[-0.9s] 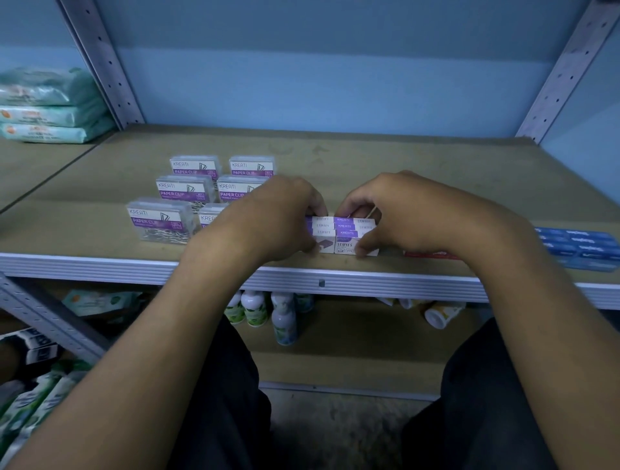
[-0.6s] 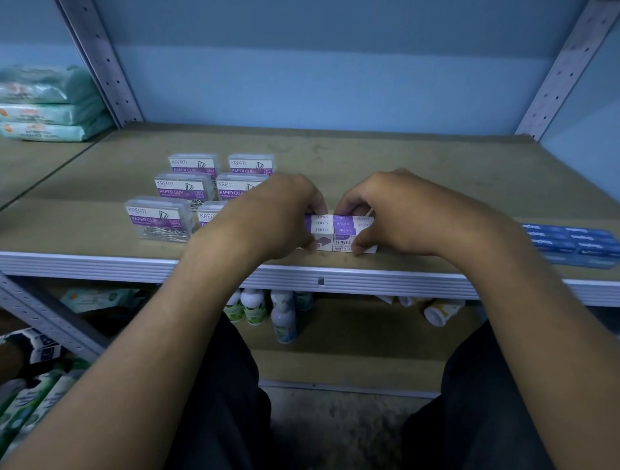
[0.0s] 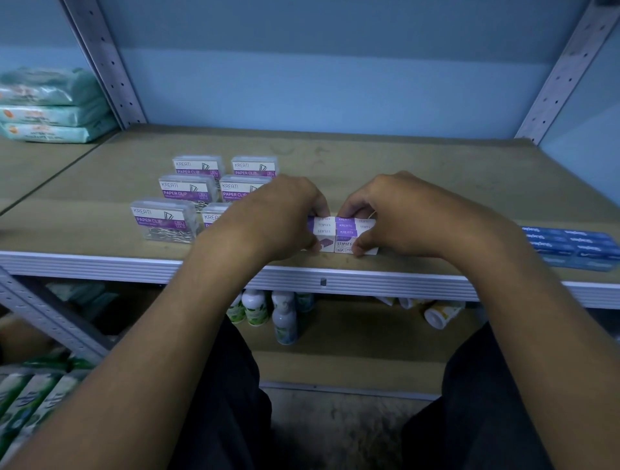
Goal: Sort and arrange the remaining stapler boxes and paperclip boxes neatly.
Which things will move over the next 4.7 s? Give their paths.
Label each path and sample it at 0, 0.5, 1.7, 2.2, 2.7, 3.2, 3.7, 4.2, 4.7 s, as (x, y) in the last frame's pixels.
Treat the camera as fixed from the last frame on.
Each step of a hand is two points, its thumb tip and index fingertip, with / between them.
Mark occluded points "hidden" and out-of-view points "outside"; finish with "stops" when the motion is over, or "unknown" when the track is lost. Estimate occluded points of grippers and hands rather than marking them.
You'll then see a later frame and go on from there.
clear paperclip box with purple label: (165, 221) (165, 221) (165, 221) (165, 221) (165, 221) (176, 230) (186, 229) (179, 224) (179, 224)
clear paperclip box with purple label: (188, 190) (188, 190) (201, 193) (190, 188) (198, 208) (198, 212) (196, 202) (182, 198) (182, 198)
clear paperclip box with purple label: (242, 188) hidden (247, 193) (238, 190) (232, 198) (234, 199) stops
left hand: (319, 244)/(330, 217) (311, 213)/(316, 182) (204, 186)/(215, 172) (186, 179)/(204, 163) (189, 189)/(208, 182) (200, 179)/(211, 183) (189, 156)/(208, 181) (168, 133)/(185, 153) (184, 159)/(187, 144)
right hand: (350, 251)/(337, 219) (319, 209)/(311, 181) (255, 189)/(238, 174) (248, 183)/(231, 171) (244, 195)/(224, 189) (225, 230)/(222, 190) (224, 229)/(224, 186) (240, 169)/(242, 155) (256, 162)/(252, 146)

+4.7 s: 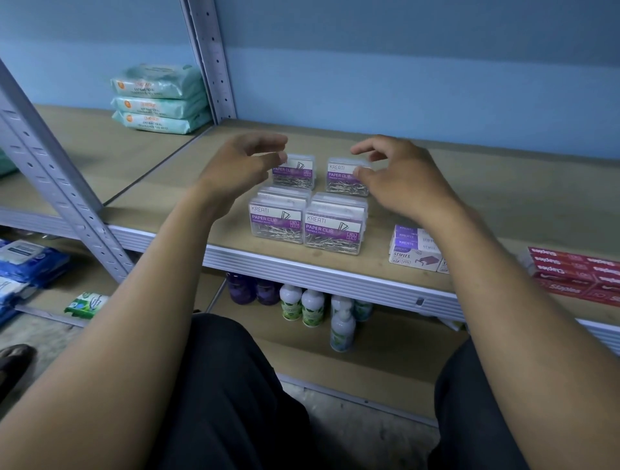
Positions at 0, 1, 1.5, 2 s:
clear paperclip box with purple label: (294, 172) (290, 171) (293, 185) (291, 187)
clear paperclip box with purple label: (347, 177) (340, 176) (342, 190) (339, 192)
left hand: (286, 156)/(288, 142) (288, 170)/(296, 149) (286, 175)/(300, 167) (290, 173)/(299, 167)
right hand: (356, 165)/(352, 149) (359, 171)/(346, 154) (364, 187)/(348, 176) (351, 185)/(341, 184)

